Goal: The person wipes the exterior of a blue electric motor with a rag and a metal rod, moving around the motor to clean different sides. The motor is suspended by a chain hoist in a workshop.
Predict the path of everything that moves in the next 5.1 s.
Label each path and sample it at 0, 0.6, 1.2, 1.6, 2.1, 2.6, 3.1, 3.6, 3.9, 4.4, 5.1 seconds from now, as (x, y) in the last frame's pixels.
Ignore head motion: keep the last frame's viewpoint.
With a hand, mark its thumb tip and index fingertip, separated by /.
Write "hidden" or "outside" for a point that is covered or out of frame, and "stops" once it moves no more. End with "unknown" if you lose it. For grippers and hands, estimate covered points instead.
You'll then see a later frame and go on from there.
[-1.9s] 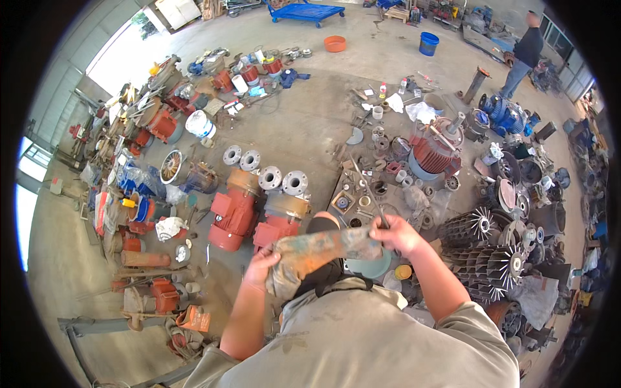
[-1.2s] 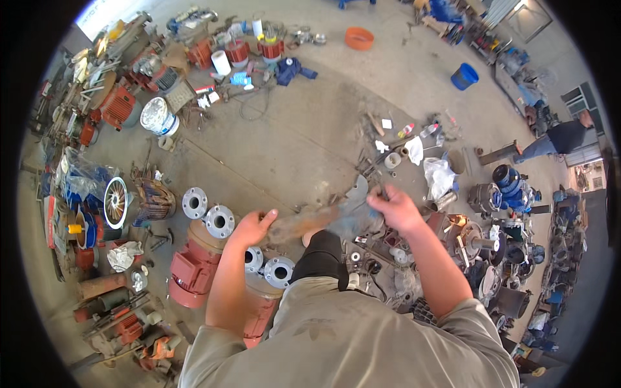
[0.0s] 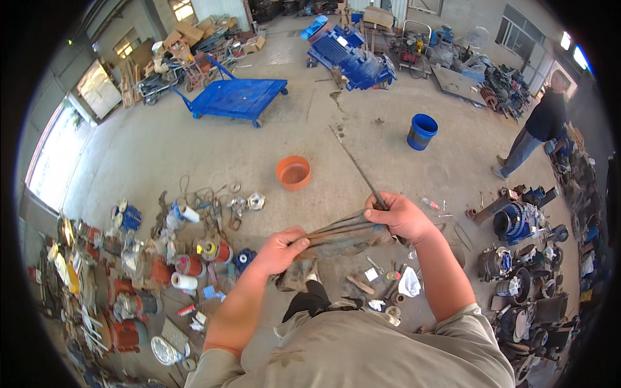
stained rag: (335, 241) (325, 138) (301, 65) (299, 59) (306, 54) (308, 63) (298, 70) (296, 61) (296, 63) (308, 64) (302, 45)
metal rod with looped handle: (366, 180) (344, 118) (331, 85) (327, 48) (324, 41) (323, 40) (315, 62) (305, 57) (310, 47) (319, 41) (327, 73)
left hand: (308, 243)/(308, 247) (309, 127)/(320, 130) (291, 57)/(297, 59) (281, 45)/(289, 45) (298, 48)/(299, 48) (298, 52)/(300, 58) (291, 55)/(297, 61) (287, 50)/(293, 54) (276, 52)/(282, 55) (301, 63)/(289, 57) (294, 39)/(297, 32)
right hand: (366, 211)/(369, 212) (334, 124)/(333, 128) (343, 89)/(338, 94) (322, 56)/(322, 60) (321, 48)/(324, 53) (323, 45)/(327, 50) (309, 67)/(311, 65) (301, 67)/(304, 69) (305, 55)/(309, 59) (315, 50)/(320, 52) (331, 73)/(328, 75)

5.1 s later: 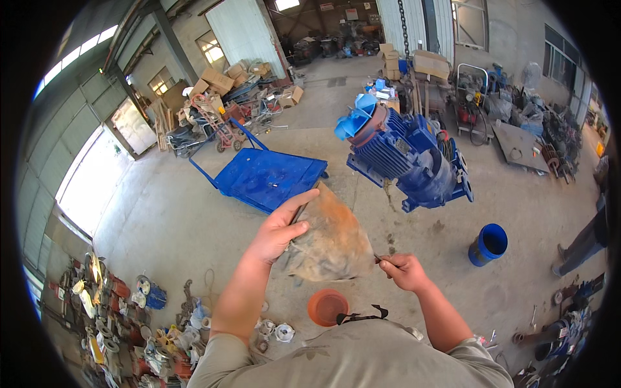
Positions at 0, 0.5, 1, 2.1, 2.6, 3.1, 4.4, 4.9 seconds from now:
stained rag: (327, 241) (337, 224) (352, 208) (388, 174) (385, 167) (392, 170) (413, 181) (399, 171)
metal rod with looped handle: (376, 259) (371, 260) (380, 237) (386, 182) (380, 174) (381, 172) hidden (381, 173)
left hand: (309, 227)/(316, 193) (321, 217)/(316, 191) (352, 182)/(359, 180) (393, 164)/(395, 170) (390, 161)/(394, 167) (394, 167)/(396, 172) (414, 182)/(416, 183) (397, 171)/(398, 175)
right hand: (382, 264)/(377, 262) (379, 269)/(373, 272) (392, 249)/(385, 248) (379, 188)/(385, 179) (367, 184)/(381, 170) (363, 174)/(381, 162) (379, 182)/(381, 181) (366, 176)/(381, 171)

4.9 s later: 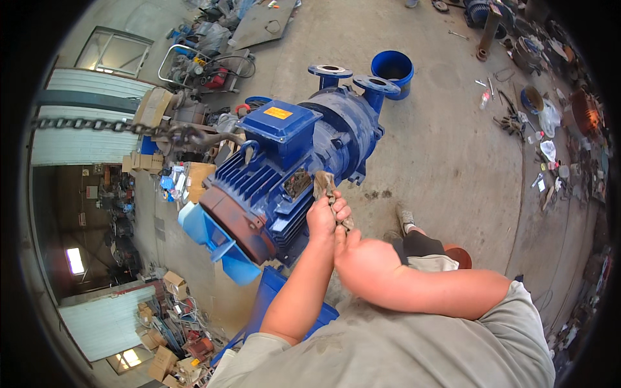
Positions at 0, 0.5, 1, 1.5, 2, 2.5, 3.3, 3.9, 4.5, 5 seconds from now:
stained rag: (327, 189) (329, 174) (342, 223) (254, 255) (234, 256) (257, 234) (290, 208) (314, 192) (318, 215) (284, 236)
metal rod with looped handle: (339, 225) (348, 211) (328, 288) (253, 320) (227, 296) (282, 290) (294, 253) (312, 229) (321, 272) (284, 296)
blue electric motor with fan and pump: (289, 170) (289, 170) (289, 170) (289, 170) (289, 170) (268, 169) (271, 166) (273, 165) (276, 170) (281, 170)
left hand: (325, 192)/(335, 193) (332, 173)/(340, 177) (342, 237)/(343, 228) (258, 273)/(257, 258) (170, 275)/(162, 248) (211, 187)/(211, 133) (225, 187)/(214, 141) (223, 192)/(209, 150) (220, 197)/(207, 149) (221, 163)/(222, 127)
right hand: (352, 258)/(345, 230) (359, 247)/(349, 221) (379, 256)/(373, 245) (256, 254)/(254, 263) (245, 231)/(238, 246) (260, 217)/(266, 221) (294, 206)/(295, 203) (311, 186)/(312, 181) (320, 221)/(320, 213) (288, 239)/(293, 223)

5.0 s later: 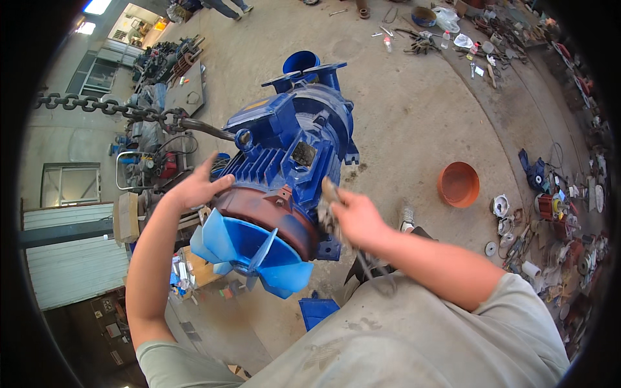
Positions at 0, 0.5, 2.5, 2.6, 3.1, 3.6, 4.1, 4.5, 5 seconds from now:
stained rag: (328, 209) (336, 165) (372, 174) (369, 165) (355, 156) (352, 154) (335, 144) (381, 150) (376, 162)
metal rod with looped handle: (364, 264) (357, 204) (450, 202) (437, 180) (408, 159) (407, 174) (378, 160) (454, 163) (440, 173)
blue electric motor with fan and pump: (286, 167) (292, 157) (304, 157) (305, 157) (307, 153) stops
left hand: (234, 177)/(215, 156) (241, 183)/(232, 163) (254, 181)/(248, 180) (259, 179)/(250, 181) (263, 181)/(252, 180) (272, 190)/(251, 180) (273, 190)/(252, 184) stops
right hand: (334, 206)/(327, 195) (334, 165)/(328, 157) (387, 173)/(365, 167) (378, 159)/(363, 162) (366, 148)/(351, 150) (360, 150)/(343, 149) (342, 143)/(330, 143) (394, 146)/(377, 149) (384, 153)/(363, 151)

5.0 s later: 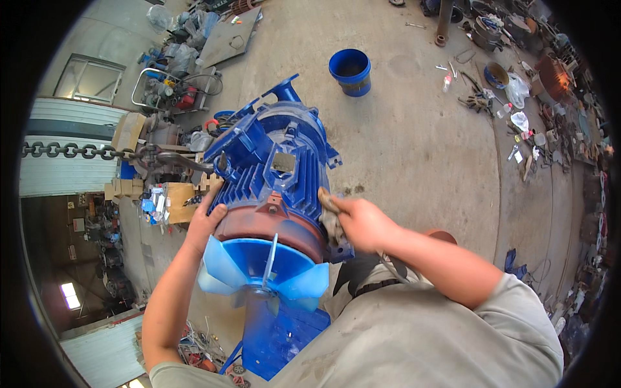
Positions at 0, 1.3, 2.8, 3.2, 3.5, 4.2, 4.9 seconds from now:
stained rag: (332, 218) (350, 186) (346, 215) (342, 218) (339, 211) (327, 180) (325, 176)
metal rod with looped handle: (386, 260) (388, 219) (406, 259) (409, 251) (398, 232) (364, 212) (357, 210)
left hand: (225, 205)/(220, 184) (223, 203)/(221, 185) (227, 189)/(226, 179) (226, 190)/(225, 179) (224, 195)/(227, 182) (227, 196)/(223, 182) (224, 203)/(220, 186)
right hand: (343, 214)/(328, 199) (358, 187)/(351, 185) (365, 230)/(343, 208) (359, 230)/(344, 210) (346, 214)/(330, 204) (332, 180)/(320, 180) (333, 181)/(321, 179)

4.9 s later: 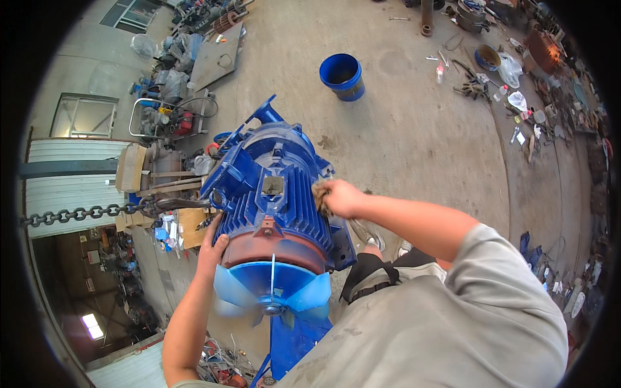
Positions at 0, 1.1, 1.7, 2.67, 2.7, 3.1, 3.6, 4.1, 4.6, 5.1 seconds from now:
stained rag: (321, 196) (400, 222) (368, 231) (345, 231) (347, 235) (324, 202) (330, 222) (312, 186) (318, 183) (353, 220)
metal rod with looped handle: (357, 226) (432, 262) (439, 279) (413, 261) (420, 266) (366, 219) (388, 224) (344, 213) (344, 204) (410, 260)
left hand: (226, 236)/(221, 217) (219, 231)/(229, 218) (220, 229)/(226, 217) (227, 231)/(224, 217) (227, 231)/(224, 217) (221, 233)/(222, 221) (220, 238)/(218, 220) (218, 243)/(215, 223) (220, 240)/(217, 224) (211, 231)/(229, 224)
right hand: (329, 200)/(318, 200) (411, 224)/(402, 223) (392, 249)/(379, 240) (361, 240)/(356, 238) (364, 243)/(361, 246) (334, 210)/(331, 211) (342, 226)/(337, 228) (324, 205)/(319, 201) (332, 197)/(331, 198) (368, 228)/(360, 218)

